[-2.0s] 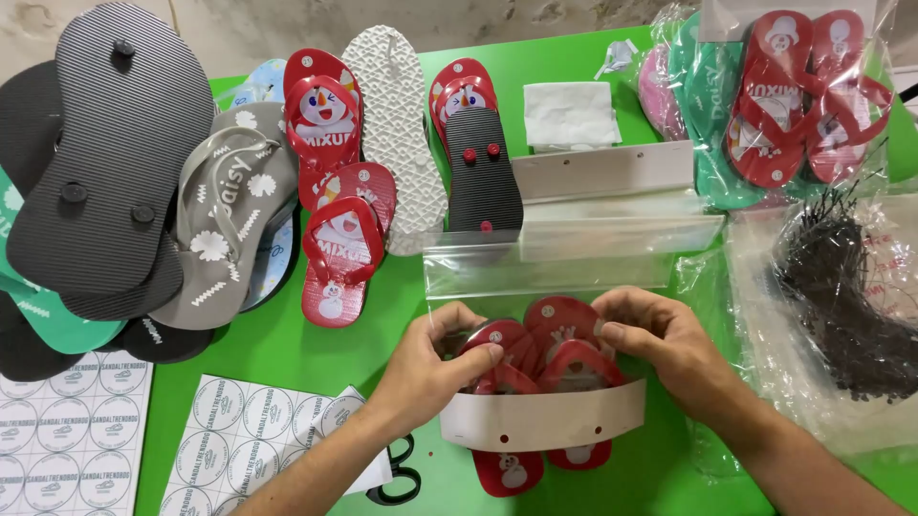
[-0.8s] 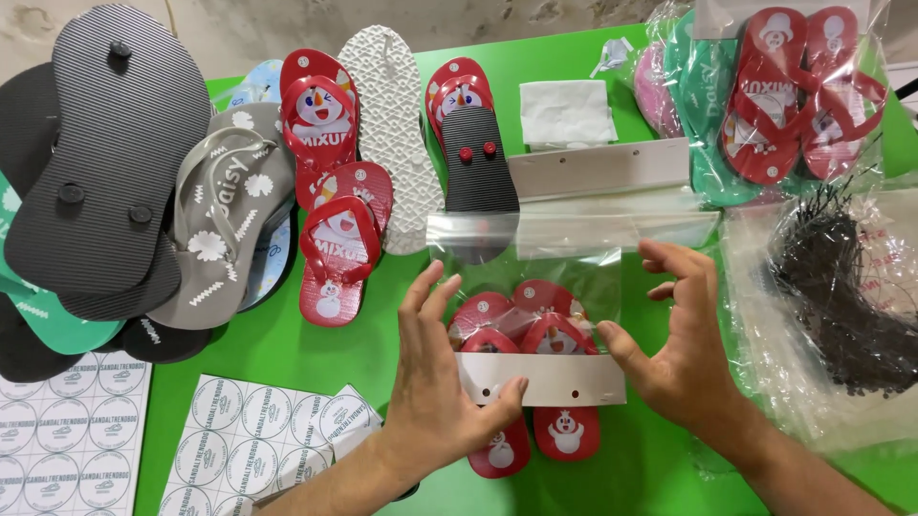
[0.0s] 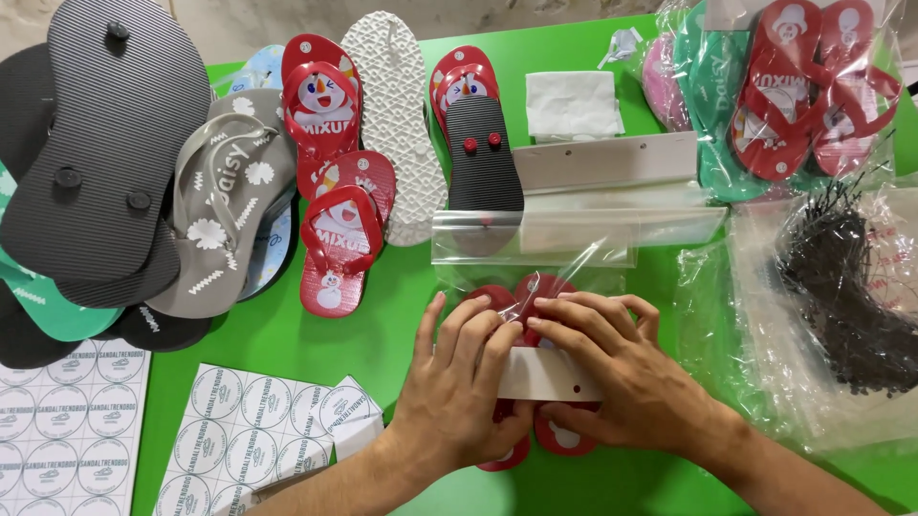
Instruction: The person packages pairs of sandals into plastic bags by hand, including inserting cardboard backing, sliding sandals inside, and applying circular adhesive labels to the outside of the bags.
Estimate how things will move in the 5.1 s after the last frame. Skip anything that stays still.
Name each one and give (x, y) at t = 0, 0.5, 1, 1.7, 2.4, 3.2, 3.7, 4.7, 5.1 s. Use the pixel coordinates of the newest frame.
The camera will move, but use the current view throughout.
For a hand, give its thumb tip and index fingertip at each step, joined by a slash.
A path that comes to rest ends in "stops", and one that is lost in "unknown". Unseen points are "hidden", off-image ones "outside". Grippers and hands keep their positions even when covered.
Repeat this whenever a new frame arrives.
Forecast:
red Mixue flip-flop: (496, 378) (486, 382) (488, 377) (491, 369) (485, 360) (503, 366) (503, 366) (490, 359) (487, 360)
red Mixue flip-flop: (556, 364) (557, 365) (559, 363) (561, 354) (552, 354) (566, 346) (572, 346) (563, 354) (557, 355)
left hand: (524, 390)/(516, 328) (522, 424)/(513, 391) (525, 471)/(503, 419) (527, 462)/(495, 388) (522, 462)/(473, 419) (460, 390)/(449, 378) (474, 398)/(467, 381) (469, 389)/(482, 355) (475, 376)/(480, 368)
right hand: (544, 407)/(533, 324) (544, 452)/(539, 364) (549, 465)/(558, 438) (544, 444)/(544, 420) (536, 437)/(541, 406) (557, 442)/(529, 382) (523, 455)/(538, 392) (556, 464)/(550, 342) (541, 456)/(546, 337)

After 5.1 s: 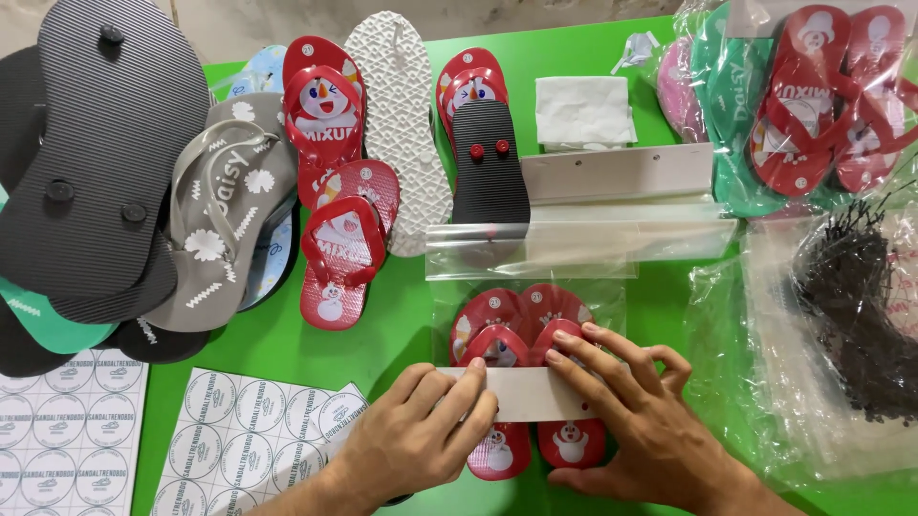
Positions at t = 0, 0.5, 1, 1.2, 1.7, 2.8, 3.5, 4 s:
left hand: (480, 401)/(485, 392) (488, 415)/(490, 404) (524, 476)/(527, 355) (523, 481)/(527, 353) (525, 490)/(519, 354) (493, 466)/(532, 450) (502, 457)/(543, 434) (510, 462)/(529, 430)
right hand: (546, 478)/(553, 359) (548, 448)/(564, 353) (530, 481)/(543, 351) (526, 464)/(532, 343) (532, 503)/(544, 345) (547, 474)/(551, 435) (556, 443)/(551, 418) (554, 444)/(559, 418)

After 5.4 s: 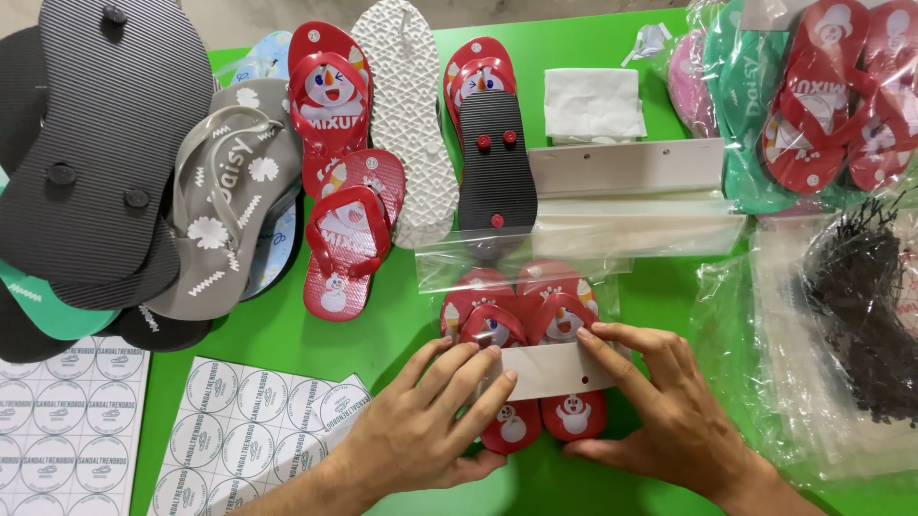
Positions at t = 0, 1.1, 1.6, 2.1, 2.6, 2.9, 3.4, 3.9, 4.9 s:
red Mixue flip-flop: (492, 361) (487, 360) (485, 358) (486, 355) (487, 351) (490, 351) (489, 345) (487, 342) (489, 335)
red Mixue flip-flop: (562, 351) (558, 353) (558, 353) (559, 350) (563, 345) (571, 346) (567, 341) (568, 339) (568, 333)
left hand: (511, 448)/(511, 375) (512, 482)/(474, 326) (514, 462)/(470, 318) (518, 463)/(469, 319) (522, 453)/(476, 331) (525, 457)/(483, 344) (523, 452)/(481, 343) (516, 444)/(453, 311) (514, 441)/(461, 313)
right hand: (564, 448)/(587, 336) (574, 457)/(581, 325) (569, 457)/(573, 334) (568, 453)/(572, 336) (571, 449)/(581, 342) (575, 449)/(593, 351) (571, 444)/(589, 346) (576, 449)/(604, 314) (575, 434)/(592, 317)

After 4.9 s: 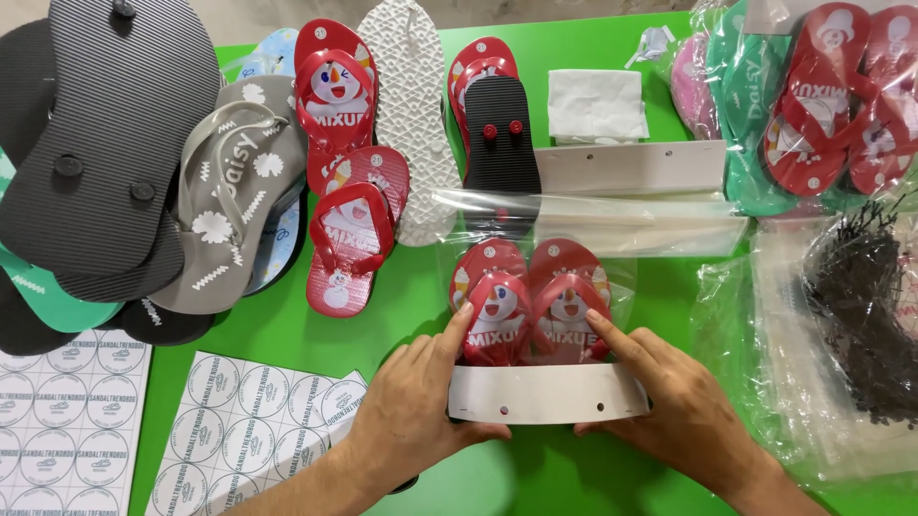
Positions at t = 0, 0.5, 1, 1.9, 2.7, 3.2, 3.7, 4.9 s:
clear plastic bag with white header: (541, 308) (540, 303) (535, 300) (534, 302) (536, 308) (536, 302) (530, 296) (522, 324)
red Mixue flip-flop: (492, 331) (493, 328) (489, 329) (489, 323) (487, 310) (485, 306) (482, 304) (488, 342)
red Mixue flip-flop: (569, 330) (570, 324) (568, 326) (567, 319) (566, 304) (568, 299) (560, 293) (563, 309)
left hand: (515, 436)/(464, 308) (514, 424)/(456, 301) (494, 424)/(476, 324) (502, 420)/(472, 324) (473, 414)/(485, 345) (461, 423)/(475, 331) (513, 466)/(452, 297) (504, 432)/(488, 383)
right hand: (576, 431)/(594, 314) (575, 427)/(621, 295) (598, 421)/(615, 306) (600, 409)/(612, 312) (619, 407)/(617, 327) (637, 415)/(611, 326) (576, 457)/(614, 299) (616, 374)/(611, 319)

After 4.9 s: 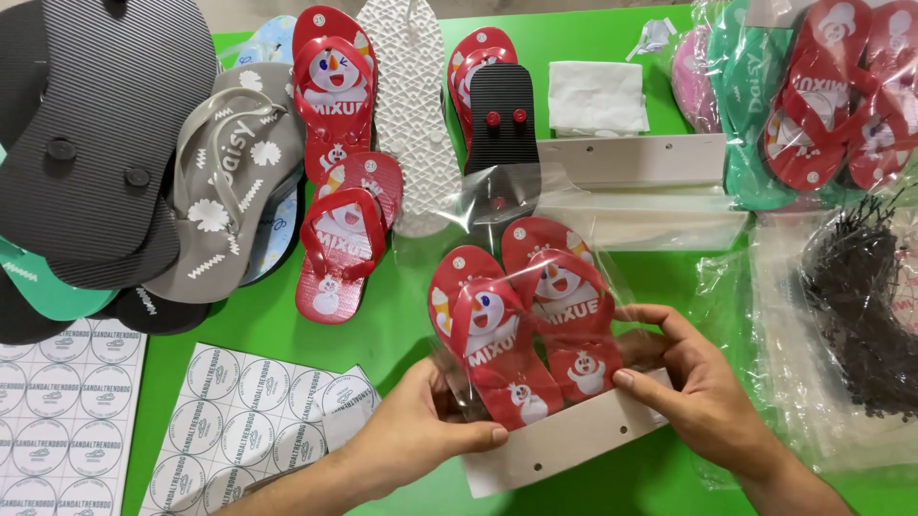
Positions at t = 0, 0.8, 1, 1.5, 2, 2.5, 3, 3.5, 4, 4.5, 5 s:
clear plastic bag with white header: (525, 322) (518, 318) (534, 323) (587, 369) (563, 380) (525, 381) (525, 375) (522, 382) (529, 390) (526, 384) (525, 383)
red Mixue flip-flop: (491, 341) (499, 348) (520, 358) (591, 419) (595, 402) (570, 381) (565, 370) (563, 374) (567, 379) (562, 377) (566, 384)
red Mixue flip-flop: (565, 308) (540, 274) (557, 280) (580, 321) (520, 368) (485, 376) (484, 371) (485, 377) (485, 384) stops
left hand: (507, 432)/(490, 382) (441, 330)/(451, 293) (461, 382)/(474, 314) (300, 291)/(465, 294) (468, 382)/(492, 362) (482, 290)/(481, 268) (453, 307)/(429, 229) (490, 293)/(486, 237) (498, 282)/(497, 254) (493, 270)/(491, 248) (497, 264)/(492, 245)
right hand: (618, 373)/(614, 318) (680, 340)/(643, 295) (641, 347)/(637, 303) (676, 343)/(666, 299) (597, 293)/(570, 260) (513, 283)/(505, 248) (568, 266)/(568, 239) (547, 275)/(548, 260) (542, 281)/(539, 264) (548, 264)/(542, 252) (547, 255)/(548, 250)

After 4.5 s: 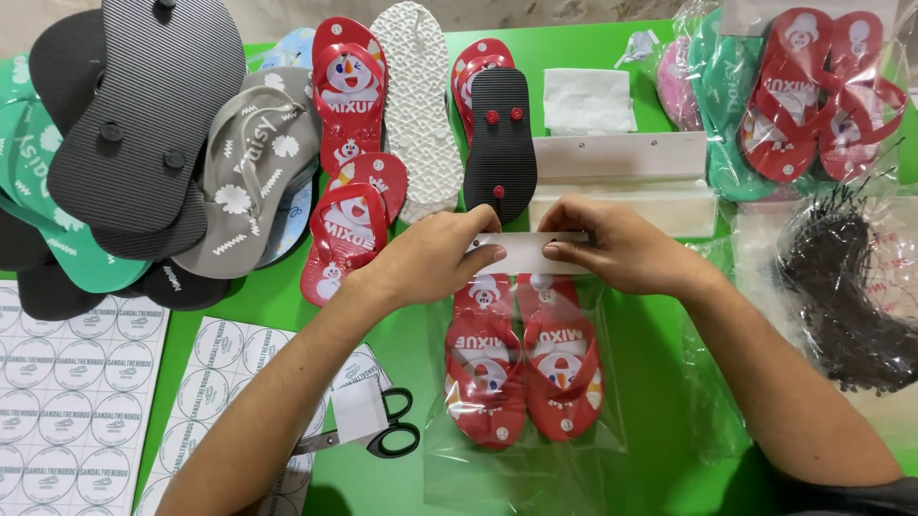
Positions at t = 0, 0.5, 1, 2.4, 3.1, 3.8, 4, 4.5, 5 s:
clear plastic bag with white header: (525, 361) (524, 360) (525, 365) (536, 378) (530, 375) (533, 389) (532, 390) (530, 390) (526, 376)
red Mixue flip-flop: (559, 354) (563, 360) (562, 366) (576, 387) (572, 384) (572, 401) (572, 405) (570, 408) (567, 383)
red Mixue flip-flop: (485, 358) (483, 363) (486, 370) (497, 395) (491, 389) (491, 411) (490, 413) (485, 412) (483, 388)
left hand: (494, 252)/(492, 234) (498, 247)/(493, 232) (502, 252)/(496, 237) (501, 275)/(499, 259) (500, 274)/(492, 247) (488, 327)/(499, 281) (491, 321)/(500, 277) (491, 312)/(498, 270) (491, 298)/(494, 246)
right hand: (545, 249)/(540, 239) (544, 241)/(545, 238) (544, 278)/(556, 256) (562, 277)/(574, 264) (549, 277)/(563, 261) (568, 319)/(576, 284) (559, 319)/(575, 288) (555, 314)/(573, 287) (551, 295)/(571, 264)

